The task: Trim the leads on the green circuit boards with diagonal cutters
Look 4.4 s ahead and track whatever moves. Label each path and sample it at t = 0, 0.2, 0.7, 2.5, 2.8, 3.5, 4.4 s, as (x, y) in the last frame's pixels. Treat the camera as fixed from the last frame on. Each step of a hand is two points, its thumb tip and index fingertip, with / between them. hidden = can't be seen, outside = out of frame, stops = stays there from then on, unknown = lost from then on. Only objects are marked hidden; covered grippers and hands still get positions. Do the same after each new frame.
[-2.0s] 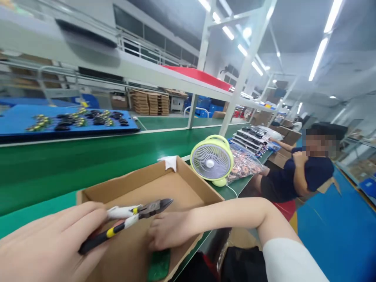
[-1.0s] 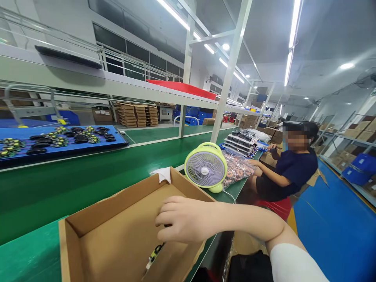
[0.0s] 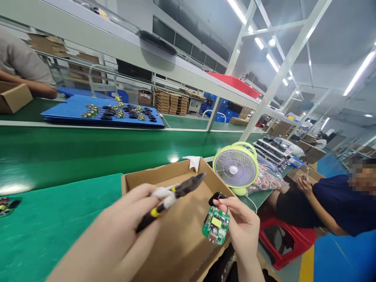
diagonal cutters with taped handles: hidden (192, 204) (190, 204) (150, 184) (116, 170) hidden (60, 253)
green circuit board with black plug: (216, 224) (207, 228) (201, 228) (204, 231) (204, 225) (62, 275) hidden
right hand: (220, 206)/(218, 202) (213, 206)/(209, 203) (207, 205)/(202, 201) (206, 257)/(200, 216) (212, 243)/(202, 216) (94, 258)/(56, 274) outside/(36, 224)

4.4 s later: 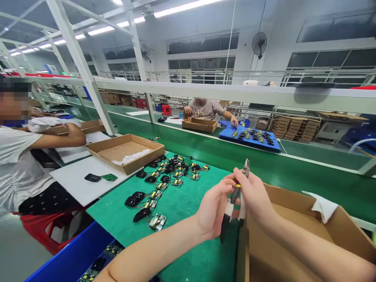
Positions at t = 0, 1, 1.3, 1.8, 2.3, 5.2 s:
diagonal cutters with taped handles: (238, 196) (249, 194) (260, 189) (240, 190) (239, 191) hidden
left hand: (233, 182)/(238, 181) (229, 172)/(248, 164) (212, 162)/(235, 162) (218, 169)/(240, 164) (208, 163)/(234, 162) unknown
right hand: (229, 166)/(230, 179) (238, 172)/(246, 182) (248, 169)/(261, 178) (231, 174)/(236, 179) (231, 175)/(237, 181) unknown

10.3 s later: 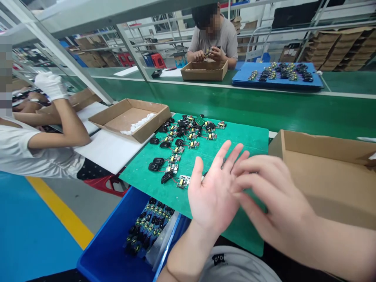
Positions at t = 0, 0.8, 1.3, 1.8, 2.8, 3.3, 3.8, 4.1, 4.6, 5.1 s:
left hand: (198, 154)/(230, 141) (191, 152)/(214, 140) (199, 153)/(220, 144) (204, 154)/(225, 145) (280, 246)/(291, 236) (283, 245)/(293, 239) (279, 247)/(291, 240) (277, 239)/(284, 208) (244, 151)/(290, 144) (251, 155)/(301, 152)
right hand: (242, 185)/(234, 196) (275, 161)/(261, 165) (282, 165)/(281, 173) (287, 171)/(289, 176) (322, 207)/(293, 188) (320, 210)/(292, 192) (328, 194)/(314, 198) (366, 188)/(342, 187) outside/(311, 274) (326, 281)/(296, 281)

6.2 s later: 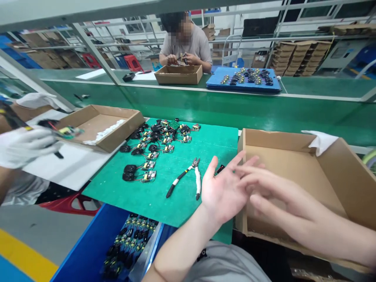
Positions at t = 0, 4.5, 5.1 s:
pale pink earbud case: hidden (302, 236) (317, 243)
pale wireless earbud: hidden (374, 281) (336, 255)
left hand: (217, 155)/(245, 152) (303, 259)/(313, 236) (300, 264)/(298, 227)
right hand: (250, 202)/(238, 202) outside (331, 234)/(315, 218)

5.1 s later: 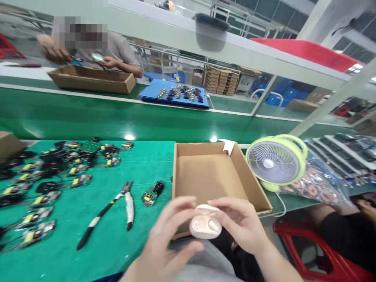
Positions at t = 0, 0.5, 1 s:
pale pink earbud case: (206, 223) (214, 216) (210, 223)
pale wireless earbud: (213, 226) (221, 222) (217, 228)
right hand: (213, 213)/(206, 206) (222, 210)/(216, 203) (219, 217)/(213, 209)

